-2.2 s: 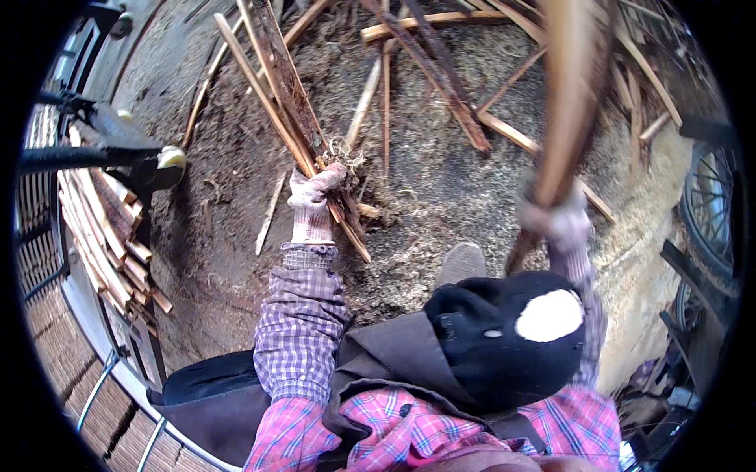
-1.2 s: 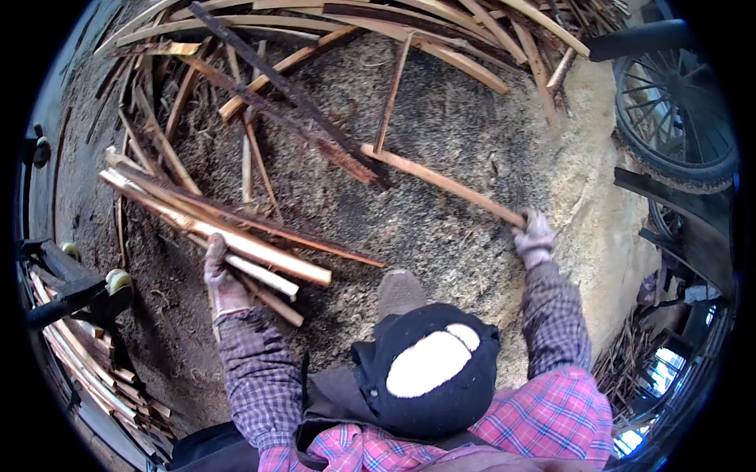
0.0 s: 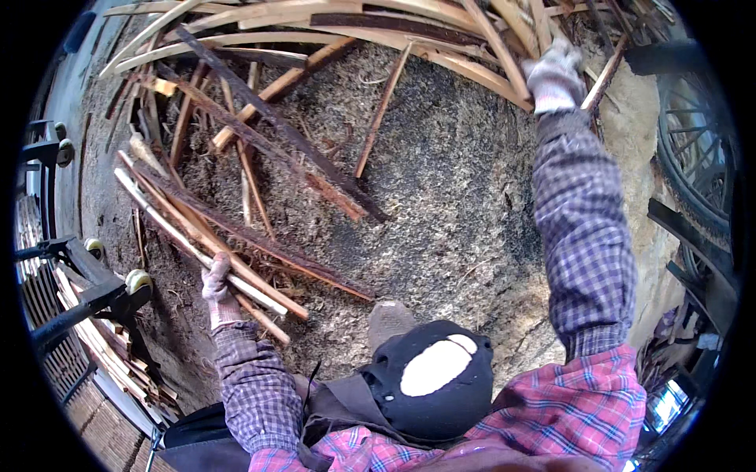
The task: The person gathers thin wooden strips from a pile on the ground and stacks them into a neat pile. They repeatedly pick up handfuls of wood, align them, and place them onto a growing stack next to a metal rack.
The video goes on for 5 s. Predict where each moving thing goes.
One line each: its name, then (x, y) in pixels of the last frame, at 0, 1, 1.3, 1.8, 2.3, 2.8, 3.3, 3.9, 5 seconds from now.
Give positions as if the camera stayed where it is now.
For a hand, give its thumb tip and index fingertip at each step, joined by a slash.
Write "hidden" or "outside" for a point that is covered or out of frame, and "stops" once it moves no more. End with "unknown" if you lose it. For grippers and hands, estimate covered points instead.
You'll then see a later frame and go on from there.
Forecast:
large bundle of wooden strips: (213, 242) (227, 236) (226, 238) (222, 230) (237, 245) (234, 233) (233, 244) (246, 220) (241, 239)
handful of bark-edged strips: (510, 35) (489, 211) (353, 148) (242, 220) (254, 221) (245, 199) (245, 211) (258, 175) hidden
long pale wooden strip: hidden (433, 167) (243, 45) (246, 122) stops
long orange-brown wooden slat: hidden (395, 162) (358, 151) stops
handful of light wooden slats: hidden hidden hidden (417, 53) (417, 53) (402, 34) (403, 61) (378, 106) (209, 206)
left hand: (222, 255)/(224, 250) (236, 250)/(242, 241) (230, 250)/(236, 236) (219, 236)/(228, 224) (222, 258)/(228, 246) (219, 246)/(226, 234) (225, 257)/(230, 246) (239, 233)/(246, 220) (216, 236)/(231, 218)
right hand: (533, 65)/(562, 40) (474, 349)/(468, 312) (375, 227)/(369, 195) (278, 271)/(287, 220) (457, 66)/(465, 14) (457, 68)/(469, 28) (458, 100)/(465, 45) (428, 166)/(441, 140) (208, 239)/(242, 163)

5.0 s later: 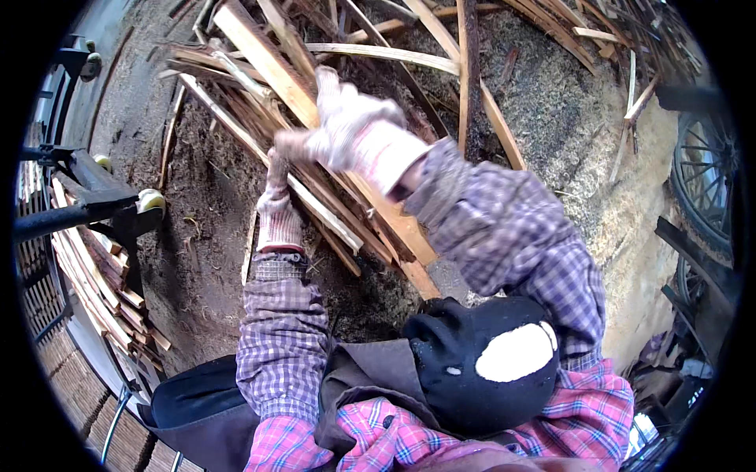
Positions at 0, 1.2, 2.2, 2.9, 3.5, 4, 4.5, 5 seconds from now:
large bundle of wooden strips: (295, 165) (295, 151) (297, 140) (270, 161) (286, 139) (314, 133) (308, 128) (311, 134)
long pale wooden strip: (348, 50) (360, 83) hidden (373, 141) (382, 120) (396, 108) (401, 107) (410, 108)
long orange-brown wooden slat: (469, 77) (494, 112) hidden hidden hidden hidden hidden hidden
handful of light wooden slats: (301, 100) (301, 148) (303, 134) (242, 183) (268, 156) (299, 141) (303, 141) (308, 147)
handful of thin wooden sticks: (635, 100) (635, 100) (635, 100) (628, 105) (607, 159) (595, 195) (610, 217) (650, 205)
left hand: (271, 153)/(286, 143) (268, 144)/(276, 135) (271, 156)/(285, 143) (247, 198)/(244, 174) (254, 181)/(252, 158) (266, 152)/(275, 139) (273, 150)/(283, 136) (270, 155)/(278, 137)
right hand: (287, 137)/(344, 74) (476, 131)/(487, 129) (376, 150)/(399, 109) (614, 110)/(620, 123) (583, 204)/(603, 206) (577, 234)/(587, 238) (573, 242)/(584, 232) (594, 220)/(587, 203)

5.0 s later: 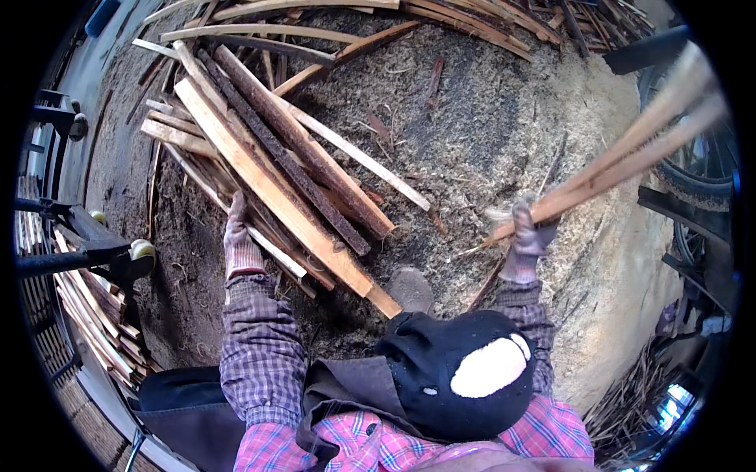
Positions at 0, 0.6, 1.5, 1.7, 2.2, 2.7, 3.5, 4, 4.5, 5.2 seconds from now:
large bundle of wooden strips: (266, 183) (267, 179) (238, 211) (240, 204) (248, 202) (261, 168) (274, 165) (280, 171) (283, 167) (277, 170)
long pale wooden strip: (343, 144) (334, 173) (324, 213) (326, 204) (331, 201) (325, 146) (331, 141) hidden hidden hidden
handful of thin wooden sticks: (608, 171) (250, 121) (243, 222) (245, 215) (253, 208) (278, 159) (283, 146) hidden hidden hidden
handful of long wooden slats: hidden hidden (455, 8) outside (454, 47) (439, 69) (409, 86) (320, 138) (330, 134) (329, 136)
handful of tan bark-edged slats: (472, 26) (472, 26) (472, 26) (472, 26) (424, 53) (386, 80) (386, 80) (386, 80) (414, 74) (490, 144)
left hand: (234, 206)/(240, 189) (232, 207)/(244, 193) (228, 252)/(233, 242) (231, 253)/(238, 242) (229, 252)/(238, 239) (237, 206)/(247, 196) (239, 197)/(246, 184) (240, 214)/(244, 200) (240, 207)/(244, 193) (229, 205)/(234, 191)
right hand: (547, 204)/(541, 189) (304, 192)/(325, 138) (453, 9)/outside (458, 7)/outside (463, 39)/(454, 57) (433, 111)/(463, 102) (402, 187)/(441, 133) (353, 154)/(397, 104) (441, 145)/(463, 105) (486, 239)/(493, 214)

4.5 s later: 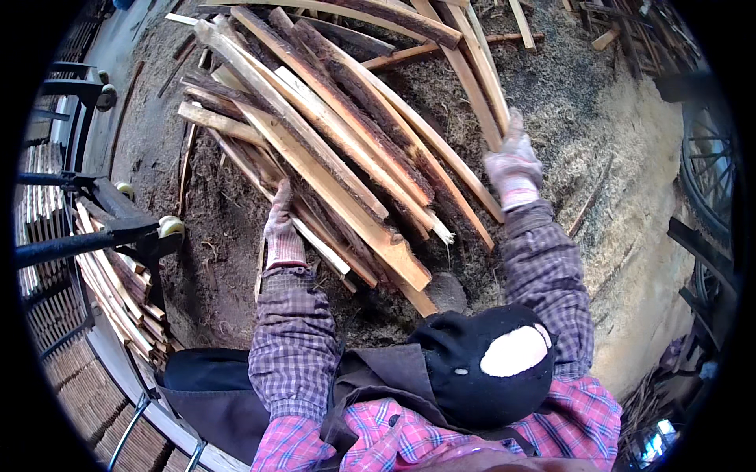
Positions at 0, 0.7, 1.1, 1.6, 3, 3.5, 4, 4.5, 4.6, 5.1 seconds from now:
large bundle of wooden strips: (325, 153) (319, 156) (311, 152) (331, 167) (335, 152) (342, 165) (358, 150) (353, 146) (356, 146) (335, 161)
handful of tan bark-edged slats: (478, 77) (545, 161) (387, 73) (343, 119) (343, 119) (353, 137) hidden hidden hidden hidden
thick dark bark-edged slat: (408, 18) (408, 18) (408, 18) (408, 18) (396, 74) (440, 50) (424, 84) hidden hidden hidden
left hand: (276, 192)/(280, 176) (264, 190)/(270, 175) (270, 196)/(278, 181) (284, 215)/(286, 199) (287, 219)/(284, 192) (272, 208)/(284, 198) (287, 187)/(295, 177) (330, 211)/(332, 201) (340, 215)/(343, 203) (286, 193)/(304, 172)
right hand: (493, 152)/(520, 113) (525, 253)/(533, 228) (433, 173)/(445, 105) (388, 62)/(411, 19) (442, 132)/(456, 104) (467, 88)/(447, 36) (416, 115)/(420, 93) (413, 100)/(407, 81) (416, 94)/(414, 79) (400, 120)/(409, 107)

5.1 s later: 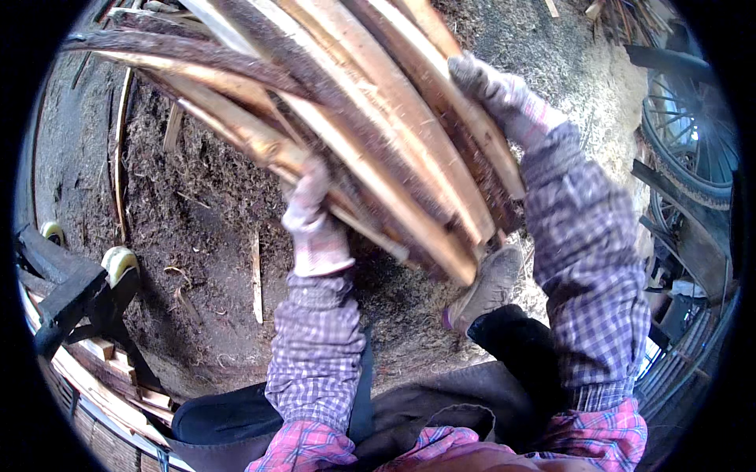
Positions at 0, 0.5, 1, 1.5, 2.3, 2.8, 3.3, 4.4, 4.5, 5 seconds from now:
large bundle of wooden strips: (366, 118) (333, 101) (287, 156) (303, 140) (328, 162) (306, 177) (344, 271) hidden hidden hidden
left hand: (302, 170)/(310, 136) (293, 173)/(309, 150) (239, 259)/(266, 200) (255, 230)/(280, 176) (261, 263)/(284, 209) unknown
right hand: (464, 70)/(445, 54) (436, 66)/(420, 60) (399, 154)/(380, 146) (422, 116)/(397, 95) (393, 135)/(358, 155) (383, 113)/(353, 153) (388, 176)/(365, 198) unknown

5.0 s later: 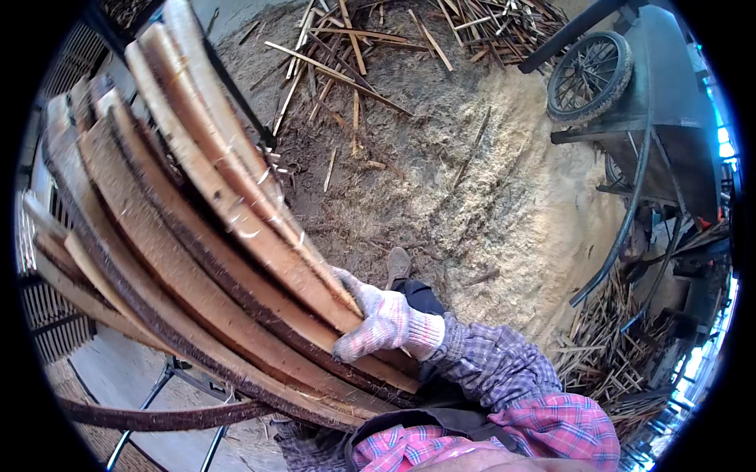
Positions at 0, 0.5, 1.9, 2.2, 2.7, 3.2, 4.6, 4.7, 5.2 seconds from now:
large bundle of wooden strips: (207, 254) (189, 382) (211, 275) (212, 280) (214, 183) stops
left hand: (252, 323)/(263, 296) (223, 403)/(228, 385) (184, 294)/(195, 304) (189, 294)/(186, 302) (193, 291)/(183, 297) (215, 339)/(215, 331) (384, 199)/(382, 213) (379, 184)/(379, 192) (367, 115)/(347, 126)
right hand: (336, 360)/(316, 269) (222, 403)/(218, 364) (215, 260)/(211, 228) (233, 265)/(234, 236) (284, 278)/(285, 252) (319, 313)/(333, 290) (496, 174)/(500, 183) (498, 146)/(501, 152) (480, 133)/(480, 146)

